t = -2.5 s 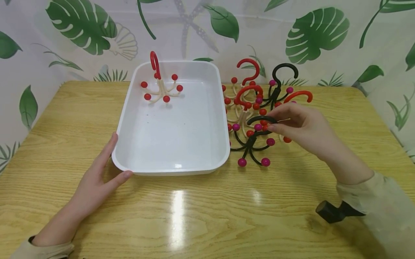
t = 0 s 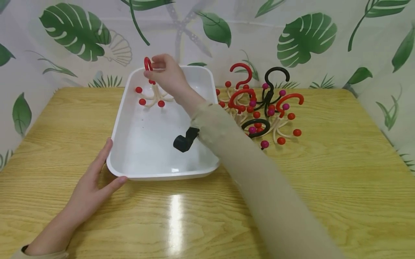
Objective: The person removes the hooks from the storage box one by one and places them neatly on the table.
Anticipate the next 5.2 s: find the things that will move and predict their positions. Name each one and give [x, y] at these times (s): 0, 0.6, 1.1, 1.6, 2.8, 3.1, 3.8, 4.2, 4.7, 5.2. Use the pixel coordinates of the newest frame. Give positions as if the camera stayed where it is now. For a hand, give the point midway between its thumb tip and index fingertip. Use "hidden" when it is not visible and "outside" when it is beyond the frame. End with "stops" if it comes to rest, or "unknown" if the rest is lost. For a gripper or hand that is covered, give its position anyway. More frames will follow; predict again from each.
red and cream multi-prong hook: [155, 88] [152, 95] [148, 103] [145, 117] hidden [294, 140] [294, 140] [286, 145] [284, 147] hidden
right hand: [160, 73] [155, 78] [151, 84] [150, 95] unknown

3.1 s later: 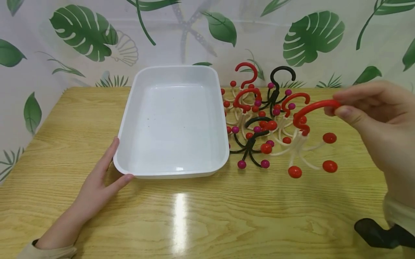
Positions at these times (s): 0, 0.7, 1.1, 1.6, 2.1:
red and cream multi-prong hook: [300, 140] [300, 140] [292, 145] [290, 147] hidden
right hand: [334, 101] [320, 114] [310, 121] [309, 124] unknown

